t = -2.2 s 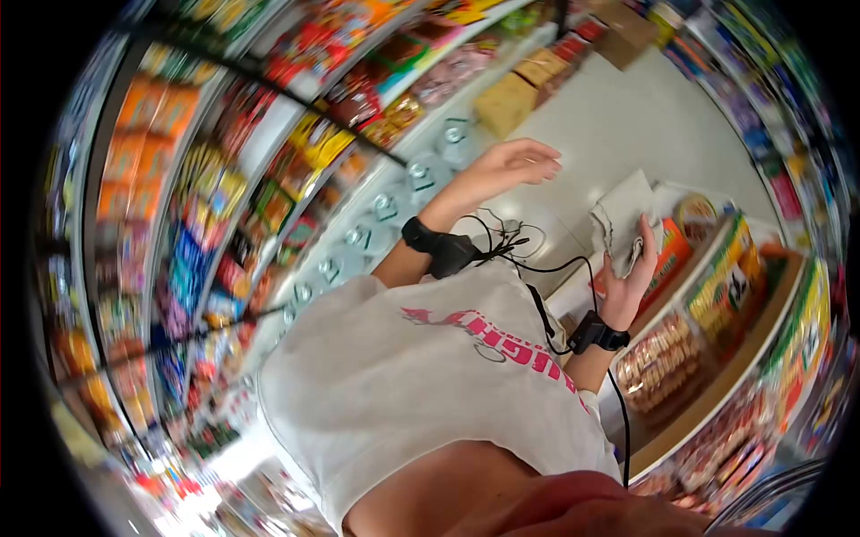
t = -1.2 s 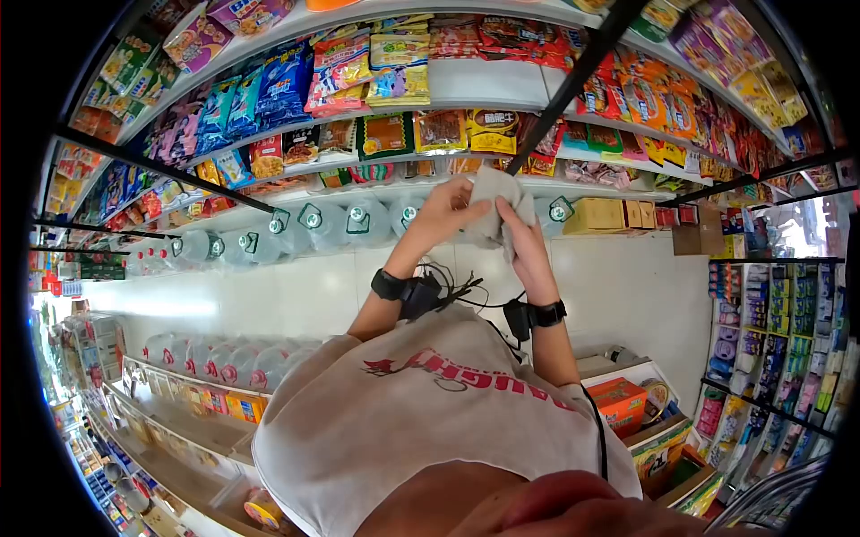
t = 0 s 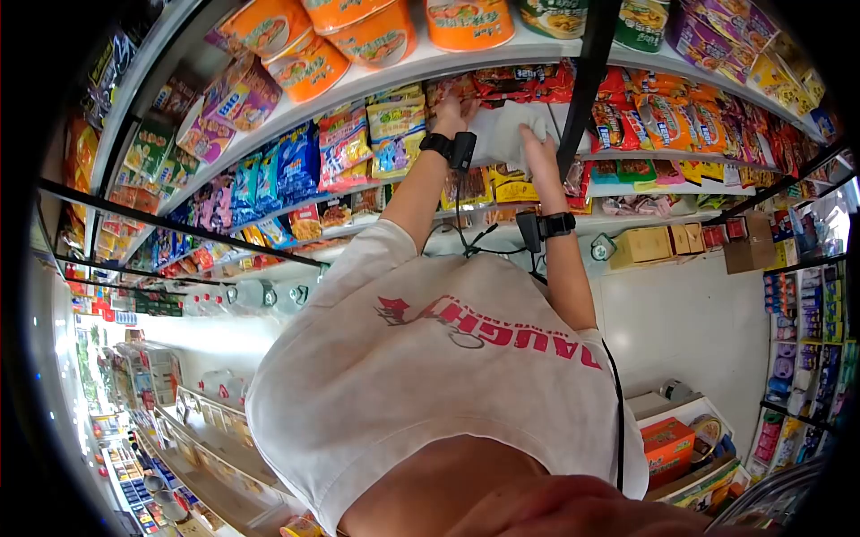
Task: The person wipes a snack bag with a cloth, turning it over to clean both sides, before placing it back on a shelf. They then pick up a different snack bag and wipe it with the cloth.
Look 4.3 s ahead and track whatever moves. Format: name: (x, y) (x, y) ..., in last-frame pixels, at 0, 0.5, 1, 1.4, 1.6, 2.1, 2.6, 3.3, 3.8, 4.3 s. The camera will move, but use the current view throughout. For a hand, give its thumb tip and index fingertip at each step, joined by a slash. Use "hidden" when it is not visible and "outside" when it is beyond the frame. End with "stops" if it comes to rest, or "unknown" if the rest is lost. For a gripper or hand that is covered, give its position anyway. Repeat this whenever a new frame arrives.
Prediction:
grey cleaning cloth: (511, 132) (487, 129) (489, 133) (510, 125) (518, 131) (536, 183) (491, 250) (645, 370) (698, 416) (691, 417)
red cartoon snack bag: (450, 93) (452, 90) (455, 102) (465, 110) (462, 122) (455, 150) (467, 183) (641, 359) (675, 422) (716, 411)
left hand: (454, 90)/(466, 90) (449, 92)/(460, 93) (459, 121)/(465, 120) (465, 130)/(469, 139) (460, 131)/(465, 137) (459, 163)/(464, 159) (489, 191)/(503, 184) (640, 341)/(641, 315) (669, 420)/(678, 396) (704, 410)/(728, 377)
right hand: (519, 125)/(523, 124) (484, 112)/(492, 119) (485, 100)/(487, 116) (500, 123)/(500, 129) (502, 132)/(505, 140) (518, 183)/(532, 184) (481, 246)/(496, 214) (628, 361)/(634, 349) (692, 415)/(693, 404) (669, 416)/(696, 401)

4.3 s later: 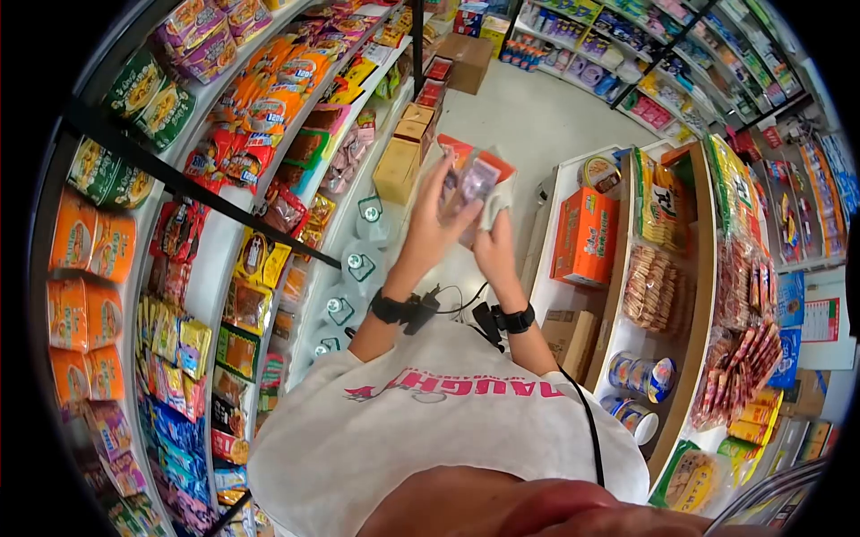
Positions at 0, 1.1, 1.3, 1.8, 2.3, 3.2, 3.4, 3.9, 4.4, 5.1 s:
grey cleaning cloth: (493, 204) (413, 227) (479, 216) (626, 267) (681, 284) (651, 225) (636, 203) (622, 193) (668, 273) (763, 369)
red cartoon snack bag: (470, 181) (414, 195) (454, 199) (612, 225) (645, 282) (650, 185) (649, 171) (635, 164) (662, 229) (786, 332)
left hand: (467, 194)/(447, 156) (398, 185)/(431, 186) (429, 177)/(465, 177) (608, 246)/(604, 232) (631, 286)/(633, 274) (645, 177)/(643, 186) (647, 169)/(644, 175) (633, 165)/(633, 172) (663, 216)/(661, 223) (774, 324)/(781, 318)
right hand: (479, 228)/(478, 194) (410, 248)/(412, 215) (466, 232)/(479, 205) (623, 255)/(615, 261) (682, 292)/(675, 281) (660, 210)/(662, 214) (641, 189)/(644, 193) (625, 182)/(628, 186) (668, 257)/(659, 261) (759, 351)/(759, 353)

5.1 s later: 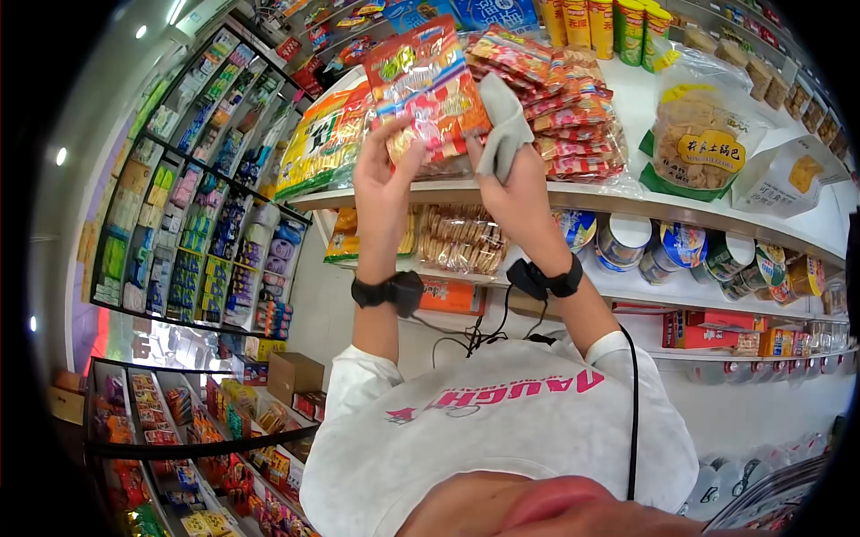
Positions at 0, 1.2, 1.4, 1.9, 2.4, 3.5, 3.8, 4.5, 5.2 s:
grey cleaning cloth: (504, 124) (586, 74) (596, 79) (456, 168) (382, 478) outside outside outside outside
red cartoon snack bag: (426, 91) (439, 52) (441, 49) hidden hidden hidden hidden hidden hidden
left hand: (417, 143)/(406, 120) (434, 52)/(414, 49) (408, 53)/(390, 53) (273, 274)/(320, 218) outside outside outside outside outside
right hand: (474, 153)/(480, 142) (573, 86)/(577, 78) (581, 94)/(581, 88) (490, 170)/(468, 164) (367, 471)/(365, 466) outside outside outside outside

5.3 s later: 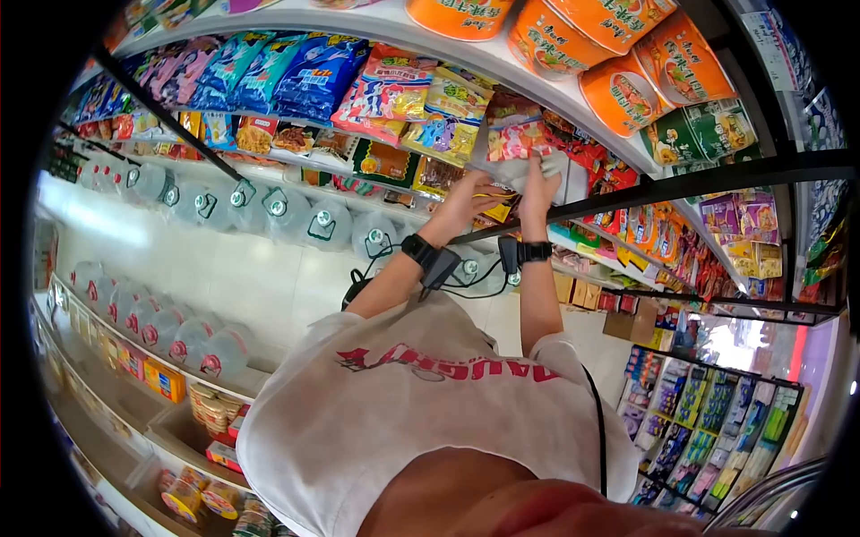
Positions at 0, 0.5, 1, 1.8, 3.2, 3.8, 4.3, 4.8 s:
grey cleaning cloth: (535, 169) (559, 262) (588, 373) (606, 459) (606, 446) (617, 441) (575, 497) outside
red cartoon snack bag: (517, 137) (527, 205) (589, 348) (586, 457) (637, 430) (620, 429) (606, 485) (569, 535)
left hand: (482, 171)/(494, 180) (524, 194)/(525, 187) (598, 338)/(596, 316) (603, 442)/(603, 423) (625, 432)/(637, 420) (625, 417)/(620, 430) (627, 464)/(618, 473) (579, 522)/(577, 518)
right hand: (533, 152)/(536, 155) (571, 258)/(570, 252) (584, 362)/(580, 351) (603, 464)/(616, 452) (615, 431)/(618, 430) (617, 431)/(629, 436) (589, 494)/(586, 484) outside

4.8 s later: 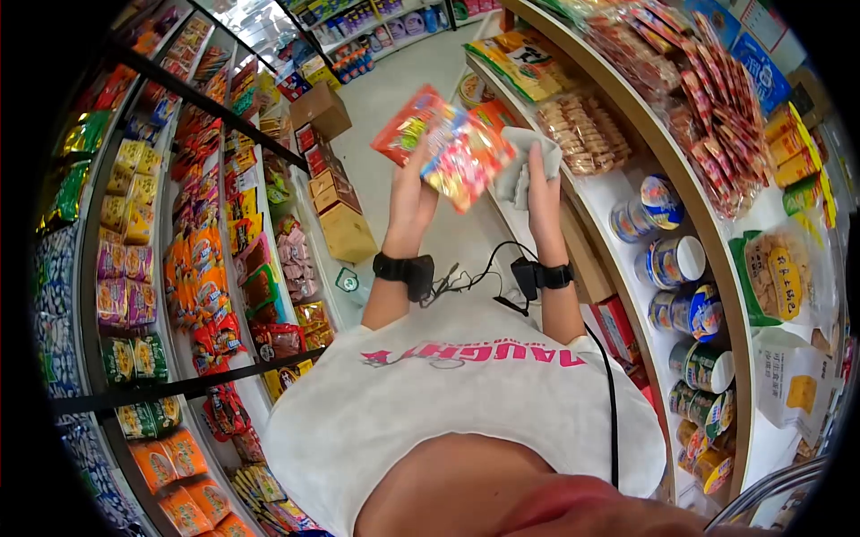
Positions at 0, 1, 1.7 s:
grey cleaning cloth: (527, 161) (629, 155) (598, 98)
red cartoon snack bag: (445, 148) (584, 145) (536, 96)
left hand: (421, 140)/(431, 129) (592, 139)/(585, 130) (509, 112)/(518, 104)
right hand: (528, 151)/(516, 152) (617, 148)/(611, 150) (587, 89)/(592, 92)

